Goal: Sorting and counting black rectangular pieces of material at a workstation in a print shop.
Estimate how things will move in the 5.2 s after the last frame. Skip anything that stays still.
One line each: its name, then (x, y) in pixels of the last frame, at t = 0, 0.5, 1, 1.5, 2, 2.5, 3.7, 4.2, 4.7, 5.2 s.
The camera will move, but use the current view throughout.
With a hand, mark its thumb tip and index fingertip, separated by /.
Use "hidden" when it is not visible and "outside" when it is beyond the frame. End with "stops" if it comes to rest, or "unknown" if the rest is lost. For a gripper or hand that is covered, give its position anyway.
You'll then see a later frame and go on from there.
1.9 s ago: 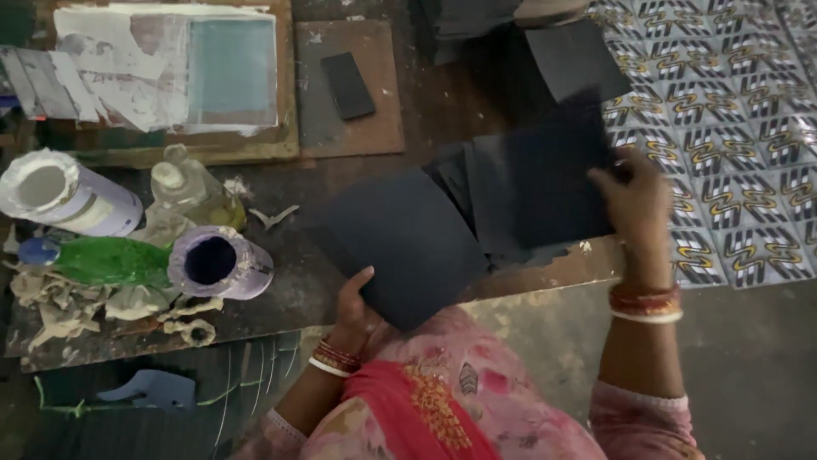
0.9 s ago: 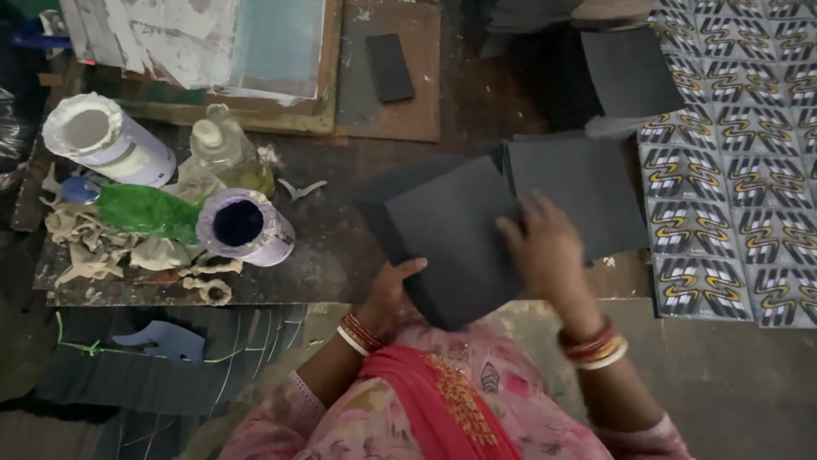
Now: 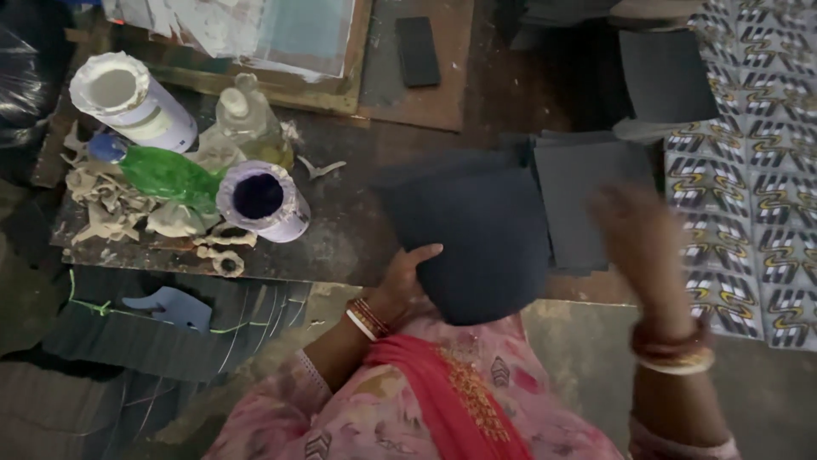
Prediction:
handful of black sheets: (465, 235) (461, 232) (456, 226) (459, 226) (461, 228) (447, 228) (457, 230) (462, 225) (451, 222) (455, 228)
single black sheet: hidden (480, 239) (635, 194) (629, 172) (549, 205) hidden hidden hidden hidden hidden
single black sheet: hidden hidden hidden hidden hidden (559, 192) (663, 150) (556, 199) (582, 181) (468, 231)
left hand: (439, 247)/(454, 231) (440, 247)/(452, 227) (439, 259)/(452, 238) (441, 261)/(449, 236) (444, 275)/(446, 239) (420, 240)/(444, 232) (424, 252)/(442, 234) (428, 238)/(445, 227) stops
right hand: (600, 197)/(609, 195) (540, 218)/(553, 207) (639, 207)/(649, 185) (651, 200)/(653, 189) (599, 199)/(605, 180) (624, 187)/(637, 186) (672, 211)/(683, 202) (609, 201)/(613, 173) (634, 196)/(640, 191) (544, 215)/(545, 191)

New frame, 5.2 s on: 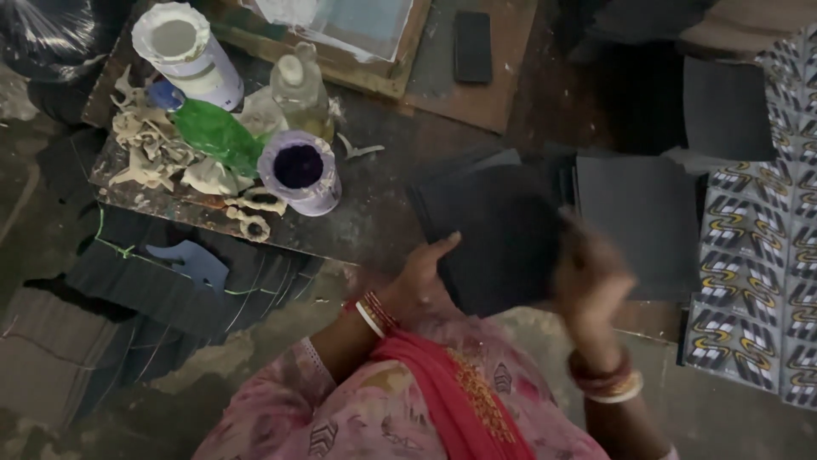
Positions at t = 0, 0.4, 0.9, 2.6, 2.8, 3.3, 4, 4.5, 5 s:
handful of black sheets: (488, 233) (494, 230) (492, 227) (530, 234) (523, 217) (506, 187) (489, 222) (483, 230) (500, 225)
left hand: (457, 233)/(485, 234) (463, 243)/(483, 235) (463, 238)/(488, 233) (487, 242)/(484, 261) (480, 279)/(485, 242) (479, 264)/(484, 222) (480, 260)/(506, 273) (457, 240)/(487, 239) (473, 255)/(486, 236)
right hand: (583, 233)/(588, 209) (557, 232)/(573, 213) (582, 231)/(606, 210) (561, 239)/(569, 215) (563, 231)/(564, 205) unknown

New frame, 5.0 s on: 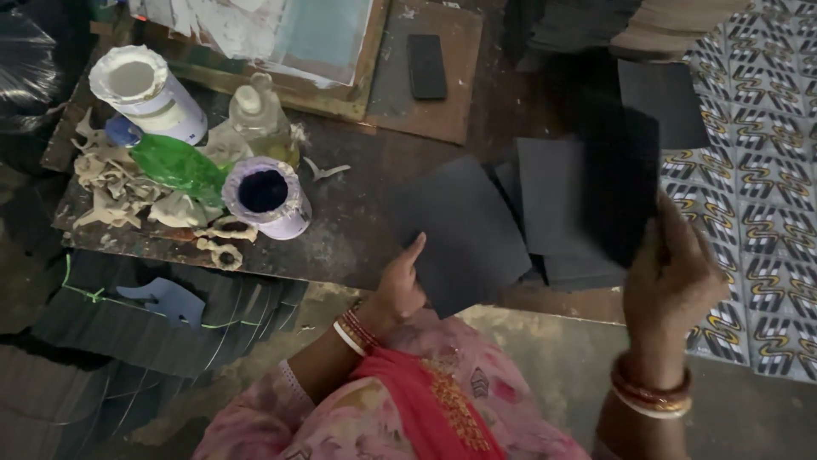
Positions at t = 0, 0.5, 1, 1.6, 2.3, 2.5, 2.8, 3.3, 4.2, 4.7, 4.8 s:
handful of black sheets: (460, 235) (453, 244) (455, 252) hidden hidden hidden hidden hidden hidden hidden hidden
bundle of black sheets: (568, 211) (568, 211) (568, 211) (568, 211) (576, 200) (581, 192) (514, 187) (418, 226) (446, 223) (441, 209) (448, 214)
single black sheet: (620, 185) (459, 244) hidden hidden hidden hidden hidden hidden hidden hidden hidden
left hand: (437, 268)/(448, 247) (405, 239)/(446, 239) (424, 248)/(456, 257) (453, 256)/(464, 237) (548, 201)/(534, 198) (543, 203)/(537, 177) (469, 211)/(453, 198) (395, 246)/(348, 201) (428, 230)/(404, 183) (414, 250)/(416, 238) (401, 248)/(402, 222)
right hand: (655, 218)/(662, 201) (532, 253)/(526, 224) (506, 246)/(512, 226) (543, 234)/(550, 218) (595, 227)/(619, 210) (593, 223)/(616, 197) (523, 215)/(545, 184) (453, 235)/(479, 193) (499, 215)/(491, 209) (476, 259)/(465, 229) (473, 240)/(469, 237)

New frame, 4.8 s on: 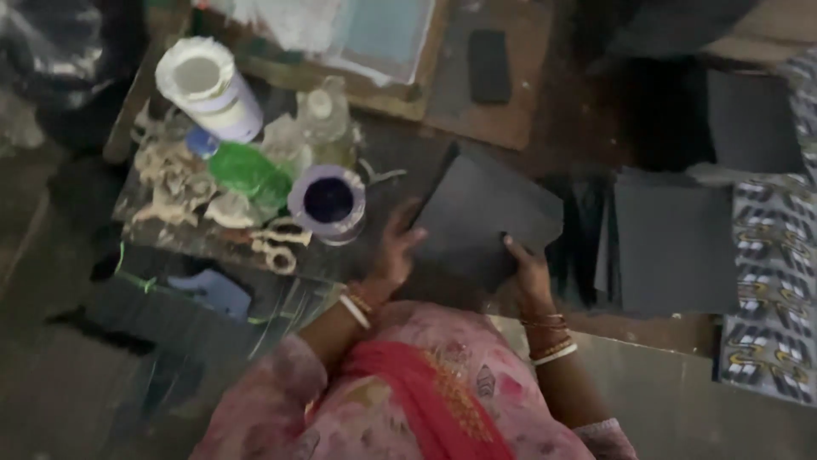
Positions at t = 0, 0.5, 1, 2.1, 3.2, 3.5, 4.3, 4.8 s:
bundle of black sheets: (485, 220) (484, 251) (472, 246) (776, 109) (761, 116) stops
bundle of black sheets: (674, 245) (674, 245) (674, 245) (674, 245) (637, 272) (537, 234) (481, 223) (481, 238)
left hand: (433, 247)/(437, 220) (446, 240)/(439, 212) (437, 230)/(445, 190) (466, 285)/(458, 266) (593, 264)/(615, 218) (479, 244)/(466, 202) (442, 228)/(406, 184) (449, 245)/(434, 193)
right hand: (507, 246)/(504, 242) (532, 282)/(535, 241) (512, 277)/(525, 241) (784, 149)/(783, 134) (592, 331)/(596, 315) (550, 260)/(580, 234) (504, 237)/(533, 195) (525, 251)/(540, 198)

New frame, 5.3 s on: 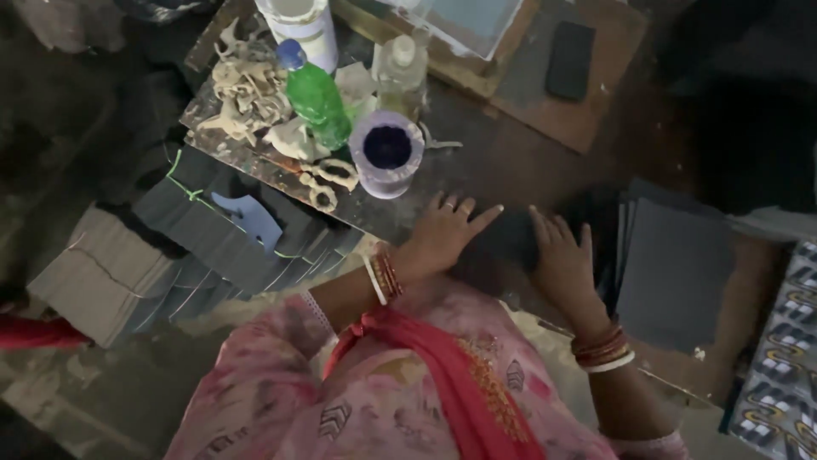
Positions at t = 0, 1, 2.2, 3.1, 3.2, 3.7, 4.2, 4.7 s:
bundle of black sheets: (506, 243) (503, 244) outside outside stops
bundle of black sheets: (671, 271) (671, 271) (671, 271) (640, 261) (642, 266) (639, 271) (649, 310) (528, 220)
left hand: (466, 234)/(499, 205) (460, 237)/(451, 197) (426, 231)/(425, 219) (657, 216)/(632, 182) (658, 227)/(629, 187) (626, 256)/(672, 197) (591, 307)/(659, 222) (478, 225)/(457, 177)
right hand: (533, 257)/(535, 209) (521, 255)/(526, 242) outside (592, 344)/(575, 355) (590, 330)/(561, 337) (582, 307)/(566, 305) (596, 343)/(605, 331) (539, 250)/(555, 224)

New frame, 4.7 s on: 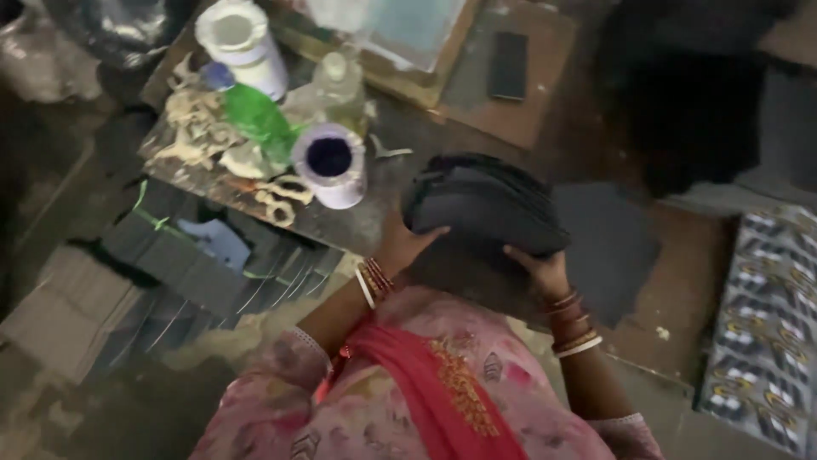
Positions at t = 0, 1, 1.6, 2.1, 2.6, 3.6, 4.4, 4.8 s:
bundle of black sheets: (485, 217) (448, 211) (439, 207) (430, 220) (432, 235) (446, 231) (452, 231) (687, 189)
left hand: (446, 230)/(422, 187) (435, 241)/(439, 169) (427, 213)/(454, 177) (411, 238)/(443, 193) (398, 239)/(381, 207) (426, 261)/(398, 199) (425, 235)/(430, 185) (644, 130)/(633, 108)
right hand: (508, 250)/(522, 224) (487, 246)/(489, 177) (477, 214)/(461, 180) (475, 236)/(464, 198) (496, 265)/(525, 200) (476, 278)/(508, 217) (497, 255)/(495, 239) (673, 263)/(663, 253)

